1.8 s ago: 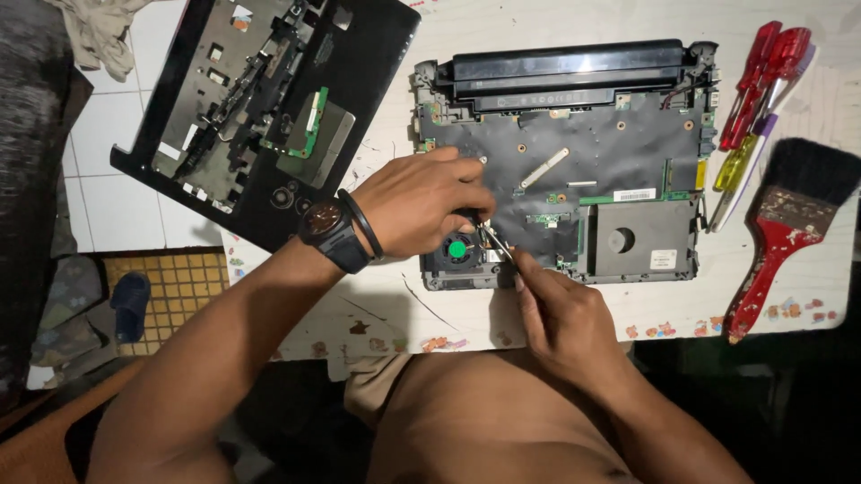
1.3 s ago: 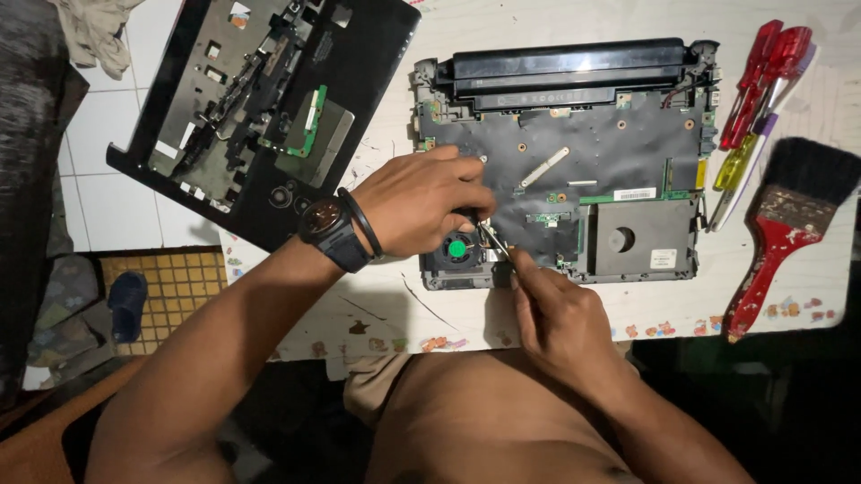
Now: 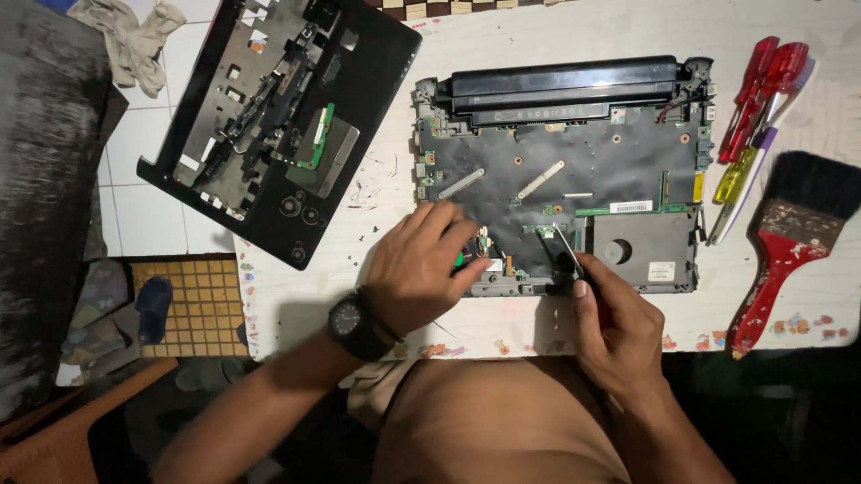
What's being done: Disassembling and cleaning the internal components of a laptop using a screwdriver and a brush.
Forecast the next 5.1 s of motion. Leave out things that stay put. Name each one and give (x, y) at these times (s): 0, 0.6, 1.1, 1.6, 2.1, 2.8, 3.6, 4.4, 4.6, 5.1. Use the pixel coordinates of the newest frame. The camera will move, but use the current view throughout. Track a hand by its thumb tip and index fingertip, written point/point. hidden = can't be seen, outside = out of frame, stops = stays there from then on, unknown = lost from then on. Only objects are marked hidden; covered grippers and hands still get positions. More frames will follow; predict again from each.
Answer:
screwdriver with red and black handle: (577, 268) (577, 273) (604, 265) (755, 255) (748, 253) (739, 247) (738, 244) (745, 250) stops
black laptop cooling fan: (461, 261) (469, 266) (460, 252) (456, 257) (459, 266) (460, 264) (459, 270) (496, 260) (502, 255) (510, 253)
wide paintbrush with red handle: (790, 242) (790, 242) (790, 242) (790, 242) (790, 242) (790, 242) (790, 242) (803, 251) (801, 247) (797, 275)
left hand: (490, 255)/(474, 233) (495, 252)/(476, 234) (496, 270)/(468, 221) (457, 285)/(442, 228) (456, 282)/(445, 234) (459, 282)/(444, 235) (463, 300)/(436, 242) (467, 261)/(523, 250) (470, 254)/(525, 241) (481, 252)/(539, 239)
right hand: (584, 289)/(577, 261) (582, 292)/(574, 264) (614, 287)/(613, 258) (744, 262)/(768, 246) (738, 271)/(764, 249) (728, 265)/(757, 242) (734, 269)/(764, 242) (779, 285)/(812, 289) (763, 282)/(800, 294) (769, 334)/(795, 317)

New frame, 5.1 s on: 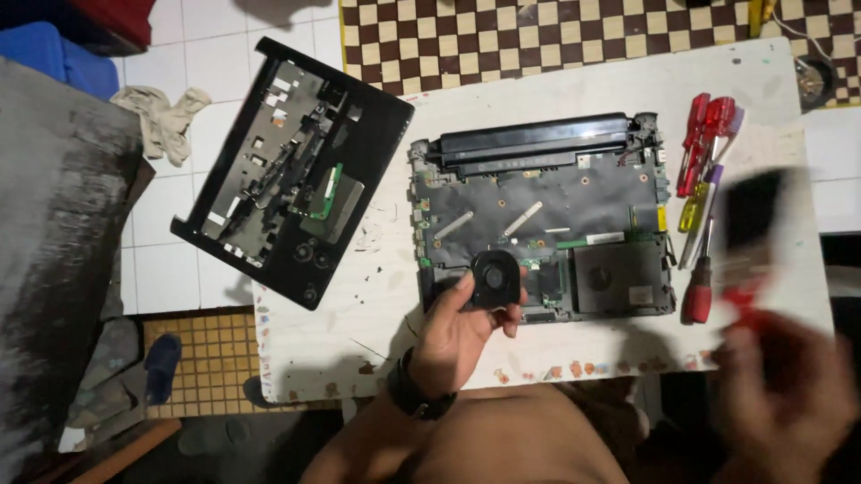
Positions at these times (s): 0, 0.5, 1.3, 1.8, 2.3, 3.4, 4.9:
black laptop cooling fan: (494, 280) (488, 290) (473, 286) (471, 284) (471, 272) (476, 291) (462, 265)
wide paintbrush with red handle: (747, 285) (583, 292) (575, 315) (616, 303) (607, 283) (588, 289) (619, 281)
left hand: (468, 280)/(519, 267) (467, 300)/(500, 282) (453, 295)/(493, 277) (477, 310)/(476, 253) (471, 288)/(472, 245) (494, 306)/(495, 280) (468, 282)/(479, 266)
right hand: (737, 342)/(756, 324) (643, 345)/(635, 303) (625, 360)/(624, 329) (637, 348)/(653, 320) (653, 326)/(656, 308) (640, 333)/(637, 312) (649, 337)/(662, 308)

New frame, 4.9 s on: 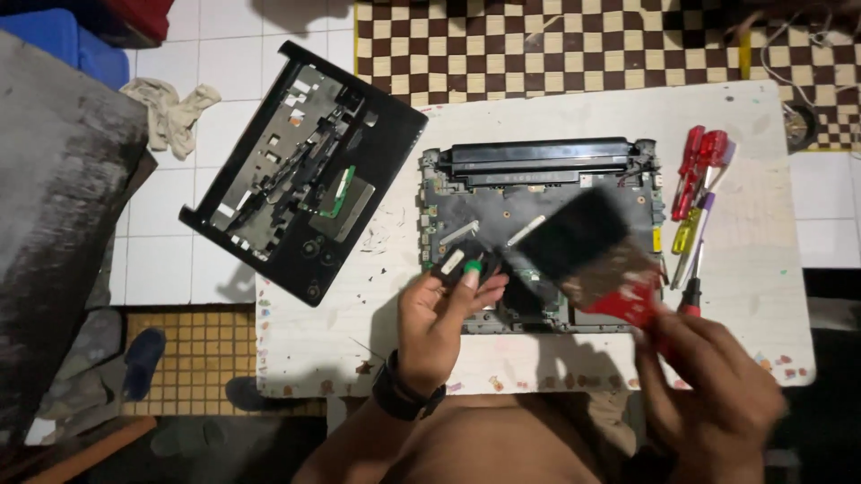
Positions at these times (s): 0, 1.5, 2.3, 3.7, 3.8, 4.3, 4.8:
black laptop cooling fan: (468, 263) (472, 266) (471, 265) (466, 282) (450, 281) (463, 283) (471, 283)
wide paintbrush with red handle: (619, 286) (601, 291) (621, 273) (586, 278) (543, 313) (571, 317) (583, 315)
left hand: (474, 280)/(484, 266) (474, 285)/(468, 249) (475, 281)/(471, 246) (441, 276)/(484, 268) (444, 280)/(476, 262) (455, 314)/(468, 304) (462, 326)/(486, 260)
right hand: (644, 342)/(658, 315) (618, 341)/(629, 317) (630, 326)/(636, 309) (601, 334)/(606, 311) (588, 348)/(589, 319) (601, 351)/(607, 319) (612, 362)/(618, 324)

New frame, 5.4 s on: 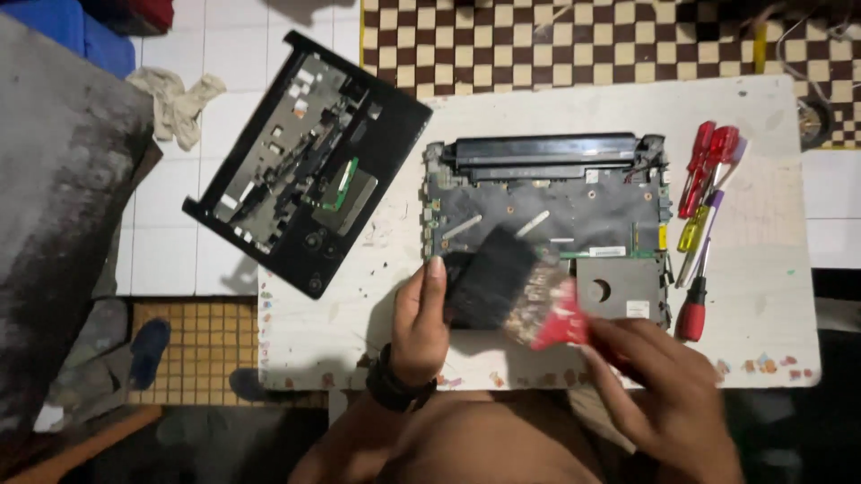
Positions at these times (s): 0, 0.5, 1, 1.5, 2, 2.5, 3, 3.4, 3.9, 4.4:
wide paintbrush with red handle: (554, 311) (555, 343) (571, 334) (594, 290) (583, 289) (574, 298) (576, 316) (597, 279) (555, 320) (557, 326)
left hand: (434, 269)/(449, 302) (438, 265)/(466, 278) (440, 266)/(465, 268) (448, 272)/(454, 253) (455, 273)/(461, 256) (465, 293)/(464, 259) (465, 293)/(464, 259) (465, 293)/(464, 260) (458, 280)/(451, 254) (460, 282)/(455, 254)
right hand: (602, 350)/(601, 325) (594, 370)/(589, 338) (600, 367)/(598, 333) (606, 346)/(609, 328) (612, 335)/(620, 311) (619, 346)/(622, 309) (629, 364)/(618, 322) (637, 356)/(625, 312) (615, 358)/(602, 325) (613, 356)/(604, 324)

